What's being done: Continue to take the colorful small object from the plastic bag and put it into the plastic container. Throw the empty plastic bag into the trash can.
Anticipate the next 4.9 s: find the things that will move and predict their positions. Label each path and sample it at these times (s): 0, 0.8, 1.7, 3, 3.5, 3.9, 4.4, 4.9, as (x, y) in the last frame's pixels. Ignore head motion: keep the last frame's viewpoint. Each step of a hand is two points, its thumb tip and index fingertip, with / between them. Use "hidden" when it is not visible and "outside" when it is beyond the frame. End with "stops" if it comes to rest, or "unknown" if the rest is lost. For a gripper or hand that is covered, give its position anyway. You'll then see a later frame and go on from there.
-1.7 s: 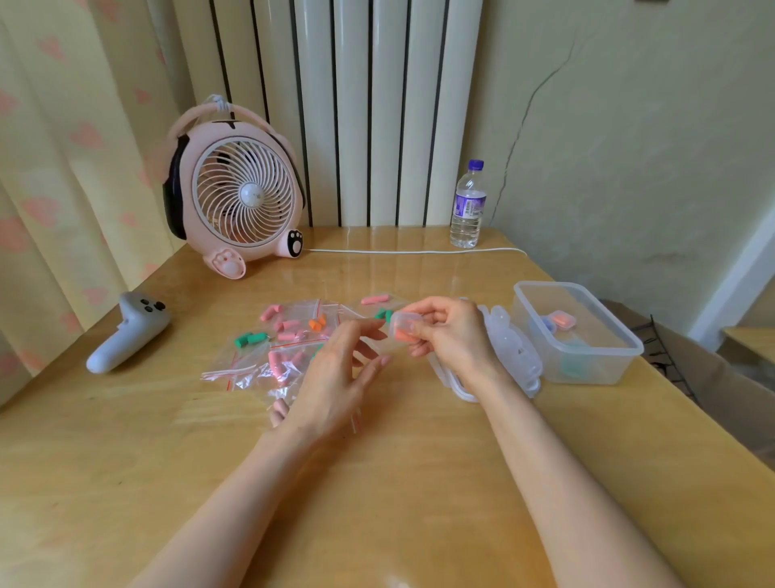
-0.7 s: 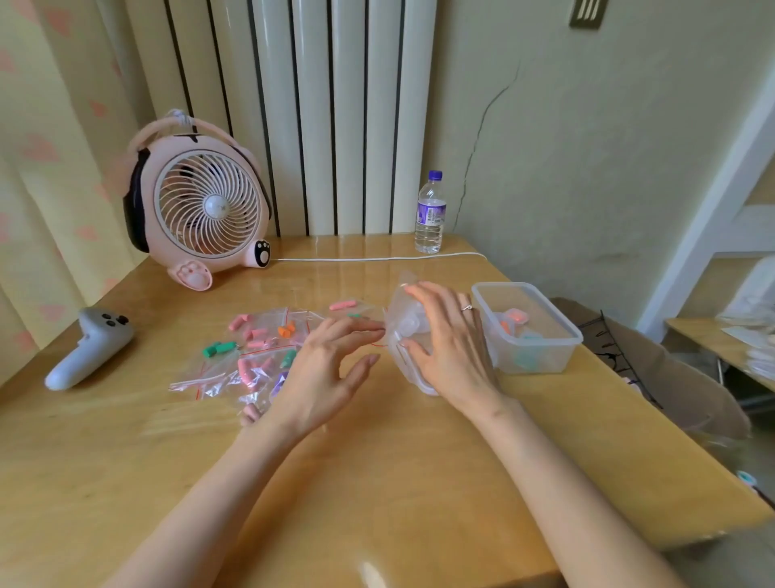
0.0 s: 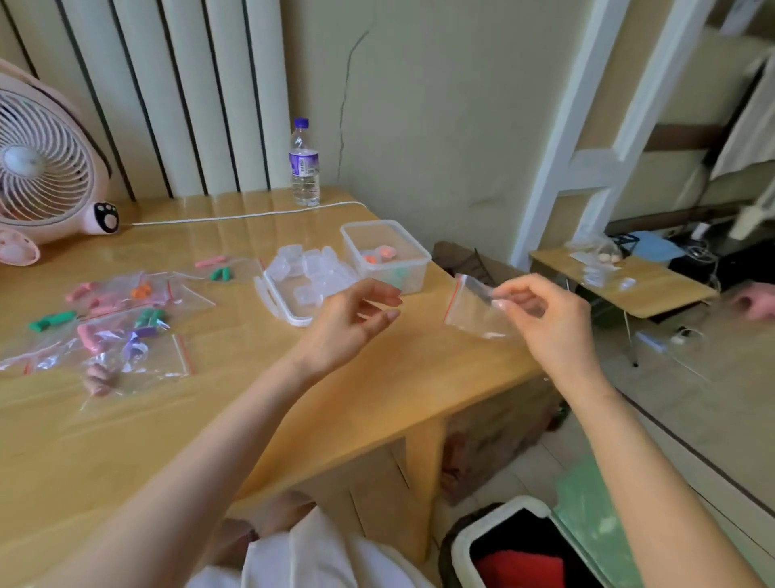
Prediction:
empty clear zip bag: (481, 309) (553, 567) hidden hidden hidden hidden hidden hidden
clear zip bag with red seal: (148, 318) (148, 318) (148, 318) (161, 311) (176, 307) (199, 318) (187, 326) (202, 330)
green foam earplug: hidden hidden hidden hidden hidden (195, 337) (178, 346) (207, 351)
green foam earplug: hidden hidden hidden hidden hidden (196, 330) (177, 332) (204, 336)
left hand: (393, 310)/(399, 299) (421, 320)/(430, 322) (344, 301)/(351, 301) (153, 307)/(149, 296) (180, 285)/(171, 289) (191, 277)/(198, 284) (194, 293)/(155, 305) (196, 290)/(186, 284)
right hand: (497, 305)/(492, 295) (581, 566)/(562, 563) (456, 268)/(444, 262) (195, 299)/(192, 305) (177, 287)/(180, 269) (220, 290)/(220, 287) (201, 307)/(185, 287) (200, 306)/(202, 303)

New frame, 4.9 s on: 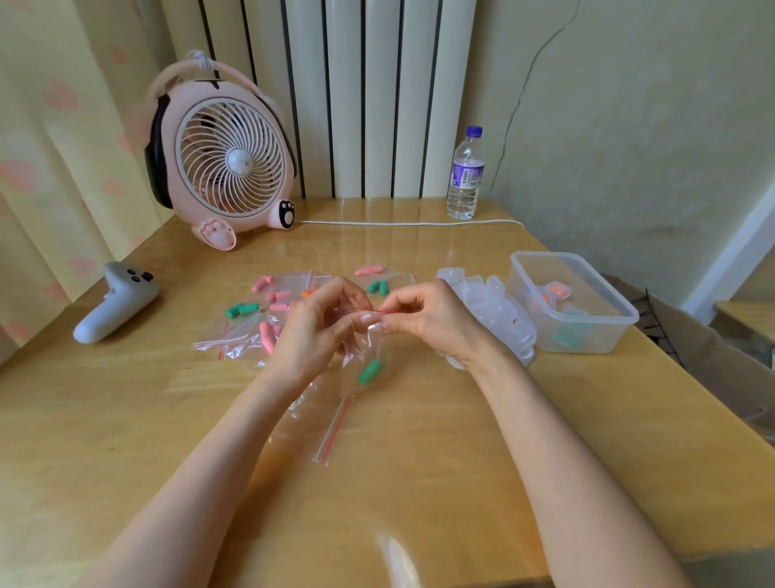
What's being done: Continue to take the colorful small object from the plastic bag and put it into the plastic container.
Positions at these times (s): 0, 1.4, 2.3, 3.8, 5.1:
clear zip bag with red seal: (364, 352) (372, 320) (379, 329) (366, 327) hidden
green foam earplug: (366, 376) (386, 298) (376, 358) (381, 376) (381, 376)
green foam earplug: (374, 367) (397, 298) (390, 306) (398, 369) (398, 369)
left hand: (373, 315)/(364, 307) (344, 323)/(340, 343) (373, 308)/(372, 308) (361, 313)/(360, 307) (393, 333)/(368, 299)
right hand: (371, 330)/(372, 326) (406, 301)/(409, 296) (404, 290)/(399, 290) (463, 311)/(446, 302) (368, 320)/(362, 288)

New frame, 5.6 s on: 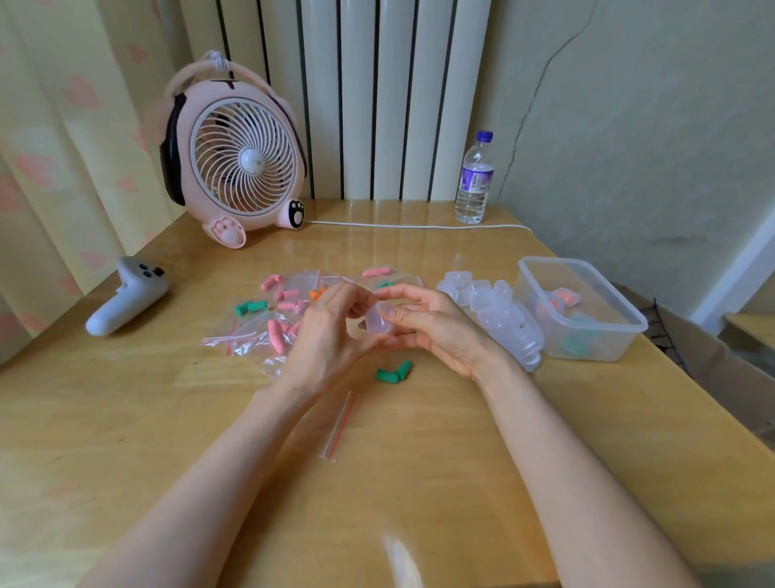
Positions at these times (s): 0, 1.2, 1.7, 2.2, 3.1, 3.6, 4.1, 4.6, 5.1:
clear zip bag with red seal: hidden (344, 349) hidden hidden hidden hidden (374, 330) (429, 324) (588, 400)
green foam earplug: (387, 377) (387, 377) (387, 377) (387, 377) (385, 316) hidden hidden hidden hidden
green foam earplug: (404, 370) (404, 370) (388, 313) (356, 314) (396, 327) hidden hidden hidden hidden
small clear hinged case: (379, 319) (358, 302) (377, 325) (346, 313) (382, 323) (381, 323) (423, 290) (566, 304) hidden
left hand: (400, 336)/(372, 311) (368, 311)/(346, 294) (380, 337)/(362, 318) (359, 319)/(337, 302) (389, 330)/(372, 305) (398, 339)/(386, 290) (362, 343)/(388, 336) (426, 329)/(442, 318) (548, 349)/(542, 327)
right hand: (377, 311)/(370, 299) (431, 351)/(390, 350) (392, 317)/(388, 311) (368, 369)/(380, 355) (389, 314)/(391, 310) (380, 323)/(384, 296) (425, 288)/(420, 275) (560, 287)/(570, 264) (599, 358)/(613, 352)

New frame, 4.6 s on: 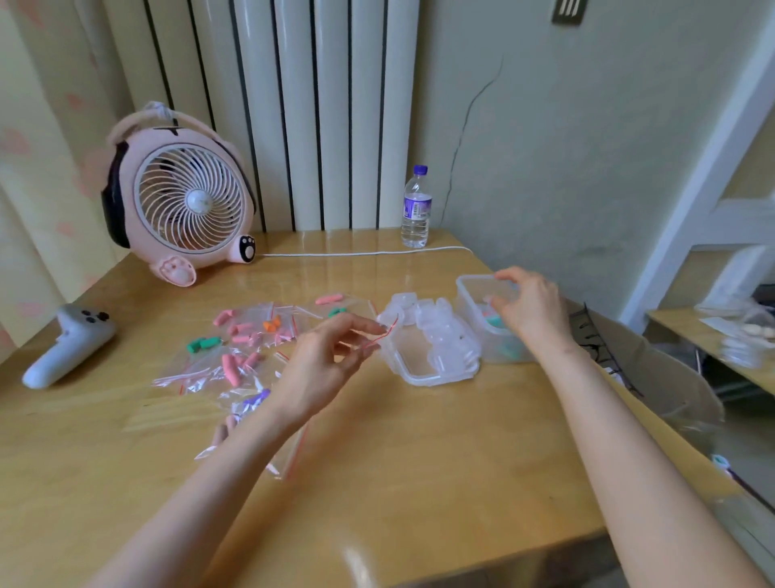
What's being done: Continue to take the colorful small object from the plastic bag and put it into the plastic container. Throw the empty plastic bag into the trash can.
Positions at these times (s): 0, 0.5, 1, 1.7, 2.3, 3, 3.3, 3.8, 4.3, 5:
clear zip bag with red seal: (373, 343) (505, 395) outside outside hidden hidden hidden hidden hidden hidden
clear zip bag with red seal: (326, 303) (326, 303) (326, 303) (326, 303) (326, 303) (326, 303) (326, 303) (315, 308) (320, 350) (300, 340)
pink foam earplug: (322, 301) (322, 301) (322, 301) (322, 301) (322, 301) (322, 301) (322, 301) (320, 332) (318, 371) hidden
pink foam earplug: (337, 298) (337, 298) (337, 298) (337, 298) (337, 298) (337, 298) (337, 298) (324, 326) (309, 359) hidden
clear zip bag with green earplugs: (339, 312) (339, 312) (339, 312) (339, 312) (339, 312) (339, 312) (339, 312) (330, 315) (349, 353) (341, 335)
left hand: (372, 348)/(383, 337) (472, 355)/(465, 336) (647, 451)/(659, 452) (693, 499)/(713, 507) (570, 408)/(577, 402) (338, 343)/(342, 338) (296, 339)/(301, 329) (298, 331)/(291, 311) (307, 324)/(314, 325) (293, 314)/(292, 324)
right hand: (488, 301)/(495, 280) (513, 358)/(520, 352) outside outside (714, 392)/(694, 382) (390, 319)/(375, 319) (341, 336)/(324, 337) (329, 312)/(322, 307) (347, 330)/(341, 314) (344, 324)/(330, 315)

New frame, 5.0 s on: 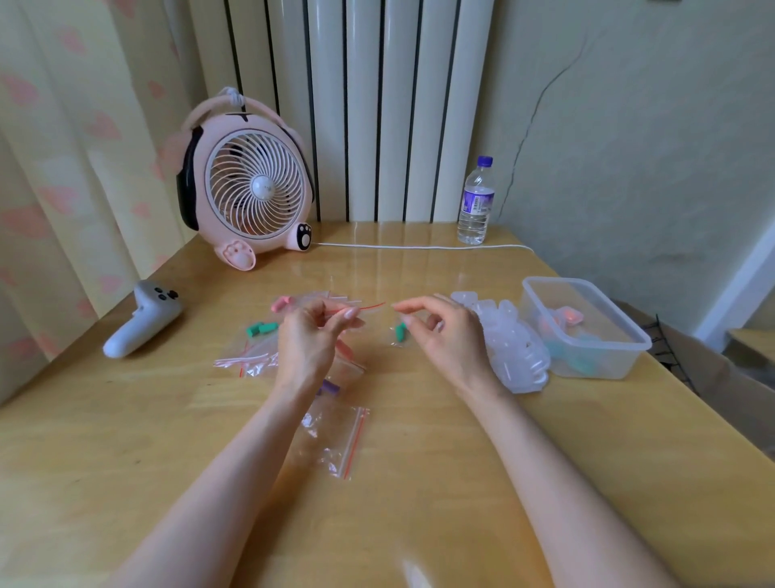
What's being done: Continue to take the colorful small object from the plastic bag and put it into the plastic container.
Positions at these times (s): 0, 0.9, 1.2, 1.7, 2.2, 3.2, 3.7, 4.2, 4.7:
clear zip bag with red seal: (357, 333) (382, 373) (386, 374) (392, 356) (390, 339) (419, 350) (373, 333) (363, 354) hidden
pink foam earplug: hidden (378, 402) (381, 394) (388, 361) (381, 339) (410, 383) stops
pink foam earplug: hidden (372, 383) (375, 374) (410, 364) (400, 332) (406, 352) (433, 399) stops
left hand: (354, 306)/(353, 316) (399, 335)/(388, 335) (400, 342)/(389, 346) (369, 318)/(354, 343) (362, 325)/(355, 355) (393, 323)/(391, 321) (384, 332)/(376, 341) (353, 321)/(349, 303) (394, 338)/(400, 336)
right hand: (405, 320)/(392, 310) (390, 352)/(391, 345) (398, 361)/(399, 348) (418, 346)/(414, 337) (428, 324)/(427, 319) (435, 304)/(433, 306) (438, 303)/(435, 293) (500, 327)/(480, 316) (484, 369)/(491, 353)

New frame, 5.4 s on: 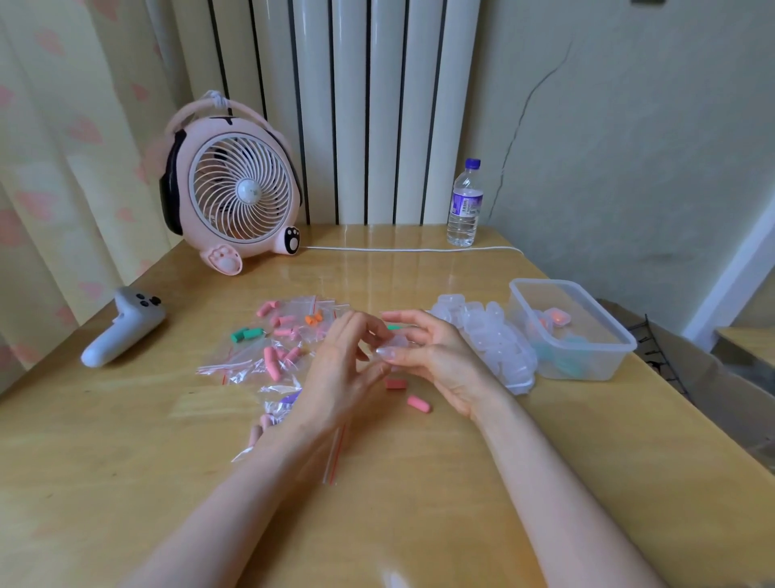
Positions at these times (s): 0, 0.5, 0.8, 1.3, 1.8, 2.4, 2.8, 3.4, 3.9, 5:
pink foam earplug: (395, 384) (395, 384) (395, 384) (395, 384) (395, 384) (394, 363) (382, 360) (364, 353) (392, 360) hidden
pink foam earplug: (419, 404) (419, 404) (419, 404) (419, 404) (419, 404) (419, 404) (419, 404) (411, 395) (392, 347) hidden
small clear hinged case: (392, 348) (377, 342) (375, 343) (378, 340) (379, 339) (363, 335) (372, 353) (359, 349) (381, 354) (518, 287)
left hand: (396, 359)/(388, 337) (389, 355)/(388, 319) (391, 351)/(376, 328) (396, 360)/(385, 321) (376, 336)/(365, 336) (366, 344)/(352, 326) (379, 358)/(370, 332) (373, 347)/(350, 326) (396, 362)/(381, 333) (405, 358)/(408, 352)
right hand: (377, 360)/(379, 318) (374, 346)/(372, 315) (365, 355)/(368, 320) (375, 341)/(378, 325) (389, 353)/(400, 338) (393, 356)/(391, 355) (385, 349)/(376, 344) (412, 388)/(395, 384) (383, 347)/(391, 340) (526, 288)/(516, 275)

